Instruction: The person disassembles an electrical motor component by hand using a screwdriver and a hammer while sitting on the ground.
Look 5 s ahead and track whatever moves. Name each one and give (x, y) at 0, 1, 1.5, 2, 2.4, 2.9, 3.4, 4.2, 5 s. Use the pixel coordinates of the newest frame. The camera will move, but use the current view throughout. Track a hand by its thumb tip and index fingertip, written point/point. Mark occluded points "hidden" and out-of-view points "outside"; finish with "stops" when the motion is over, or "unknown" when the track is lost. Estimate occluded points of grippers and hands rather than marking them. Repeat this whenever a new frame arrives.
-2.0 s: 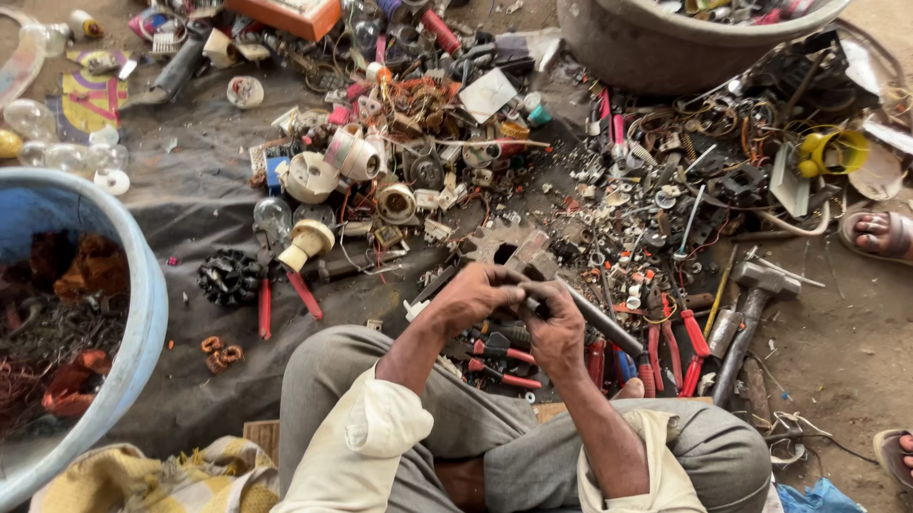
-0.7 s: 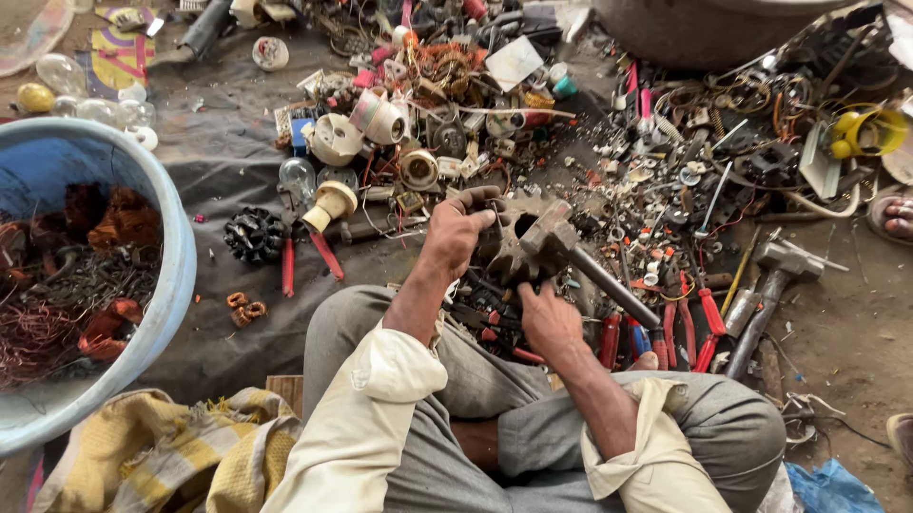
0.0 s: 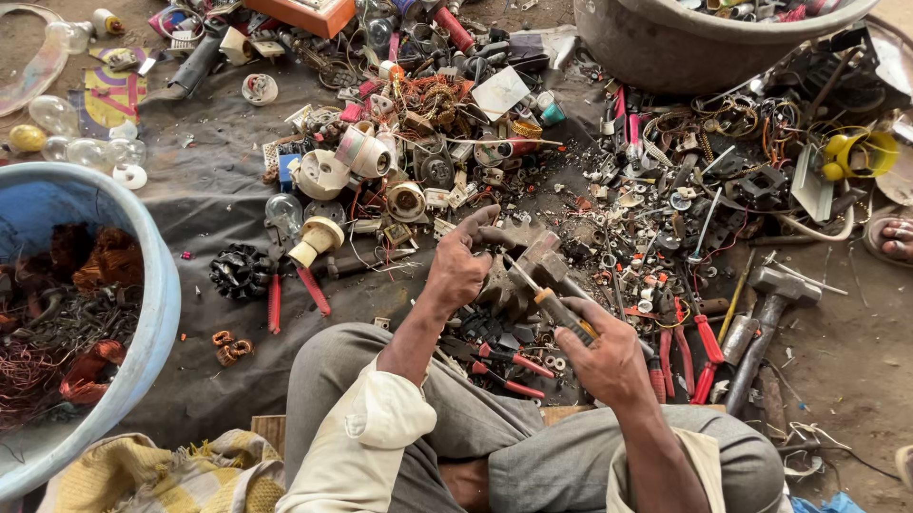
black and orange screwdriver: (553, 305) (534, 305) (514, 314) (508, 307) (508, 302) (507, 312) (509, 314) (509, 313) (521, 311)
small dark motor part: (485, 242) (474, 240) (474, 246) (492, 258) (485, 248) (459, 233) (463, 236) (489, 258) (467, 229)
left hand: (487, 259)/(495, 207) (483, 241)/(467, 213) (480, 247)/(477, 228) (499, 265)/(502, 231) (476, 217)/(495, 230) (429, 198)/(460, 220) (435, 201)/(458, 228) (473, 214)/(487, 247) (474, 209)/(484, 207)
right hand: (559, 329)/(565, 298) (535, 327)/(544, 295) (519, 337)/(522, 310) (514, 336)/(519, 311) (512, 330)/(513, 303) (511, 339)/(522, 306) (512, 342)/(520, 310) (513, 340)/(520, 307) (526, 337)/(531, 317)

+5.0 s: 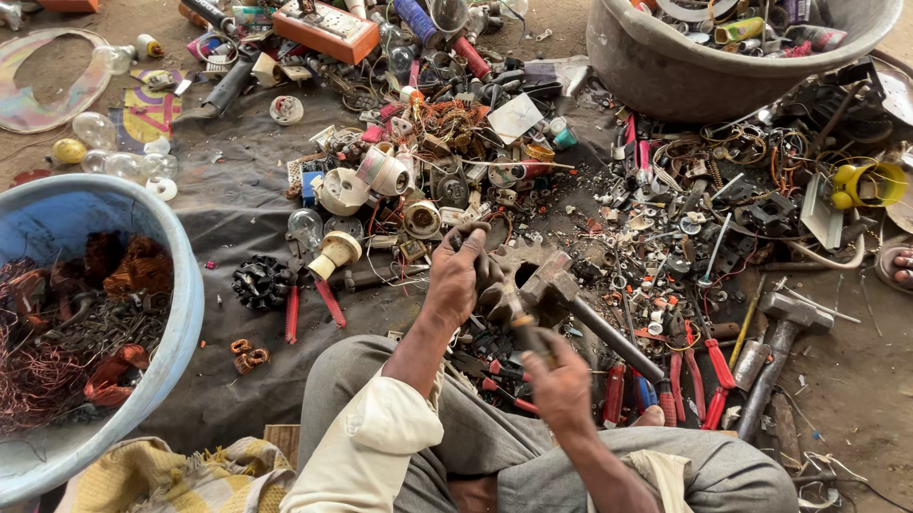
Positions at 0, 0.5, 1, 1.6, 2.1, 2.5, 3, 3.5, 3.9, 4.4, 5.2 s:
black and orange screwdriver: (525, 329) (560, 306) (575, 308) (580, 306) (562, 327) (551, 325) (595, 304) (584, 307) (586, 297) (552, 331) (501, 382)
small dark motor part: (472, 248) (530, 318) (513, 315) (507, 299) (531, 314) (529, 311) (543, 310) (540, 325) (498, 282) (481, 271) (411, 205)
left hand: (479, 228)/(489, 226) (521, 341)/(532, 303) (500, 323)/(507, 307) (501, 309)/(524, 294) (520, 323)/(558, 305) (516, 324)/(558, 304) (531, 320)/(539, 310) (536, 330)/(539, 324) (514, 309)/(500, 273) (495, 268)/(479, 293) (427, 205)/(415, 194)
right hand: (529, 356)/(535, 336) (531, 329)/(546, 305) (548, 321)/(564, 307) (549, 326)/(566, 315) (531, 333)/(560, 317) (525, 331)/(548, 315) (558, 313)/(580, 303) (549, 325)/(574, 311) (585, 324)/(594, 305) (596, 293)/(594, 297) (512, 359)/(522, 334)

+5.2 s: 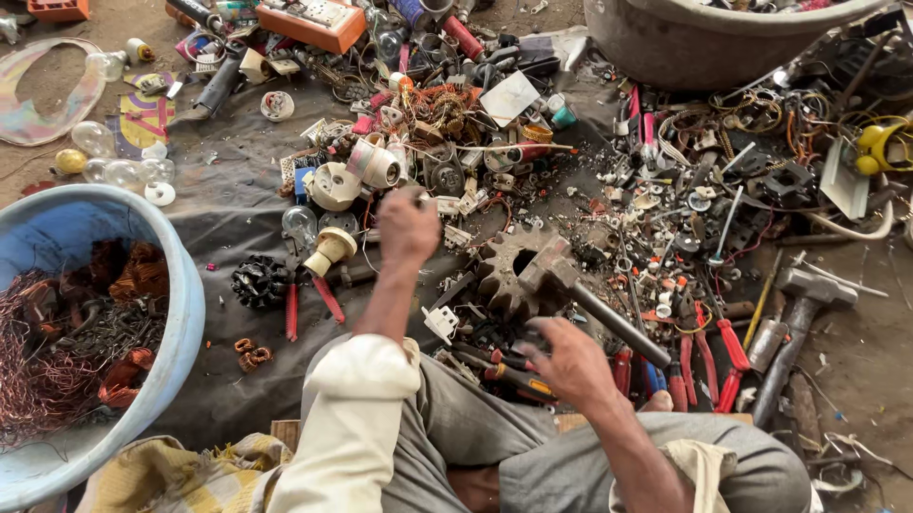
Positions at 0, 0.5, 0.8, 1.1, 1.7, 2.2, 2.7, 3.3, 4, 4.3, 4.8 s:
black and orange screwdriver: (511, 378) (511, 378) (511, 378) (511, 378) (511, 378) (511, 378) (559, 351) (541, 340) (541, 341) (540, 359) (526, 358)
round metal motor: (447, 178) (455, 155) (497, 196) (564, 324) (497, 272) (448, 270) (457, 274) (481, 280) (485, 283) (488, 296) (480, 295)
left hand: (432, 197)/(420, 187) (462, 172)/(445, 172) (488, 213)/(486, 197) (557, 347)/(559, 305) (512, 273)/(502, 256) (429, 218)/(441, 212) (429, 222)/(463, 222) (477, 243)/(501, 236) (485, 249)/(506, 242) (502, 266)/(516, 263) (486, 261)/(508, 272)
right hand: (525, 349)/(534, 324) (519, 348)/(521, 326) (535, 318)/(539, 293) (575, 297)/(561, 286) (548, 300)/(559, 281) (533, 366)/(537, 350) (556, 360)/(564, 343) (554, 362)/(547, 338) (557, 358)/(548, 340) (555, 365)/(537, 364) (529, 382)/(537, 345)

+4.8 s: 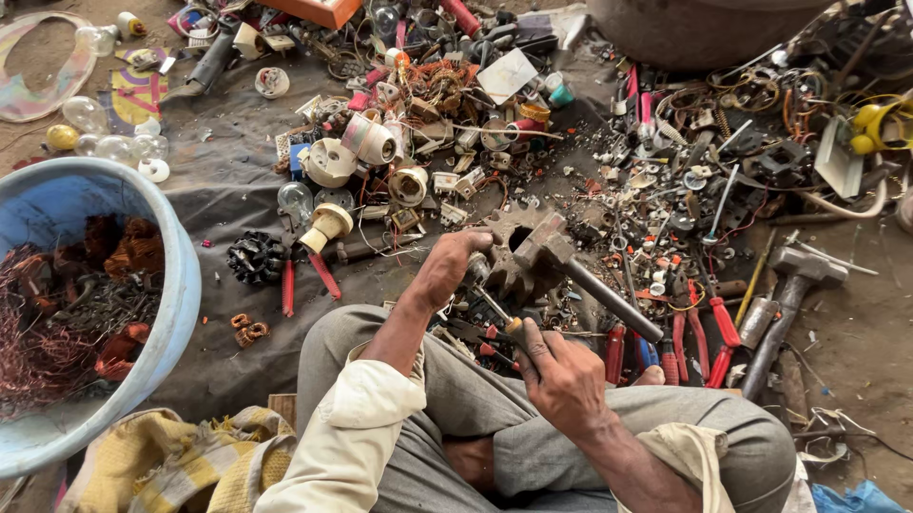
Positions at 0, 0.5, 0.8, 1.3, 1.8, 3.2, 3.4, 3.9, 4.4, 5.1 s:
black and orange screwdriver: (519, 332) (527, 317) (528, 316) (529, 314) (526, 315) (547, 318) (553, 311) (556, 307) (576, 370) (576, 365)
round metal motor: (475, 266) (478, 262) (475, 263) (478, 266) (481, 268) (526, 273) (531, 267) (534, 272) (484, 270) (490, 328)
left hand: (482, 235)/(503, 247) (486, 228)/(494, 246) (486, 230)/(494, 231) (488, 234)/(491, 233) (493, 236)/(500, 242) (544, 261)/(529, 265) (544, 255)/(525, 257) (546, 261)/(527, 259) (461, 235)/(470, 236) (448, 284)/(499, 285)
right hand: (521, 355)/(530, 318) (531, 330)/(548, 328) (527, 335)/(555, 301) (534, 337)/(556, 307) (515, 326)/(529, 295) (534, 325)/(543, 318) (539, 316)/(540, 309) (543, 310)/(554, 305) (564, 322)/(578, 321) (522, 359)/(526, 349)

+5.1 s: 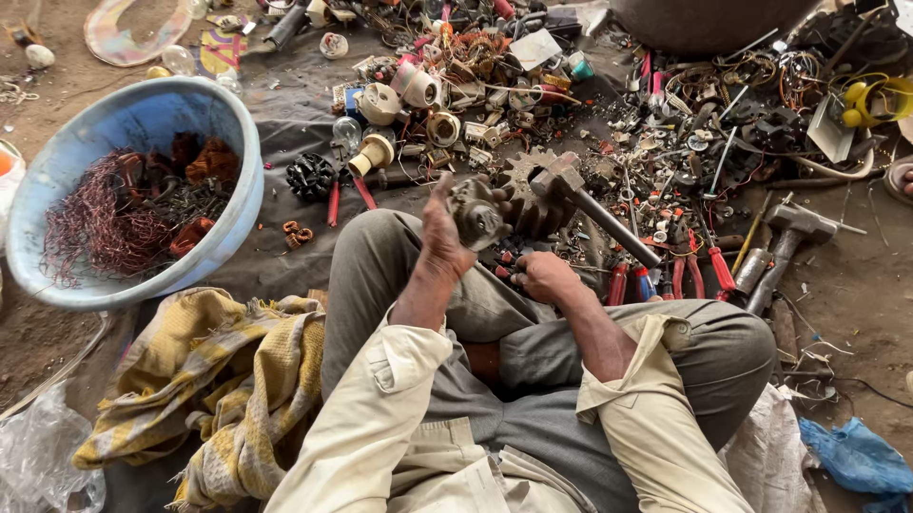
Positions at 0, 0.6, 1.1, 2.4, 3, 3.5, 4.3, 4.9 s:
black and orange screwdriver: (558, 274) (559, 273) (582, 260) (523, 253) (524, 250) (518, 254) (523, 255) (522, 230)
round metal motor: (476, 215) (474, 213) (494, 228) (487, 157) (491, 160) (493, 178) (486, 176) (485, 176)
left hand: (443, 172)/(486, 178) (447, 176)/(473, 177) (453, 184)/(485, 182) (478, 128)/(509, 133) (481, 135)/(513, 141) (489, 157)/(515, 160) (485, 150)/(505, 153) (484, 153)/(502, 150)
right hand: (512, 280)/(517, 275) (557, 246)/(558, 233) (599, 208)/(587, 205) (522, 223)/(504, 223) (533, 223)/(507, 221) (506, 247)/(506, 235) (516, 248)/(507, 246) (521, 247)/(532, 223)

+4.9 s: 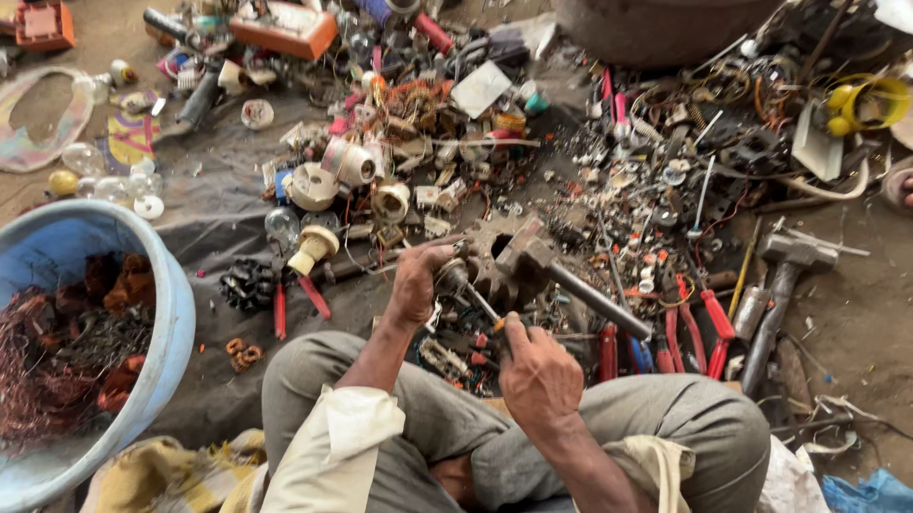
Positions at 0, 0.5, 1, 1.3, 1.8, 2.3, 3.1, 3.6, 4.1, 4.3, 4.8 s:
black and orange screwdriver: (502, 328) (516, 342) (516, 330) (515, 326) (514, 322) (515, 315) (516, 317) (517, 319) (533, 317) (538, 317) (541, 310)
round metal motor: (452, 274) (453, 272) (454, 274) (453, 270) (451, 271) (450, 270) (452, 269) (456, 269) (480, 268) stops
left hand: (447, 251)/(468, 238) (446, 251)/(467, 235) (453, 252)/(469, 239) (455, 249)/(468, 236) (448, 245)/(465, 233) (448, 246)/(464, 234) (450, 243)/(464, 237) (454, 247)/(468, 242) (483, 235)/(492, 235) stops
right hand: (504, 349)/(513, 318) (529, 334)/(507, 338) (513, 344)/(533, 336) (518, 346)/(529, 342) (516, 345)/(536, 324) (519, 339)/(542, 310) (520, 339)/(543, 308) (523, 337)/(541, 319) (535, 341)/(550, 319) (536, 337)/(561, 322) (541, 327)/(567, 310)

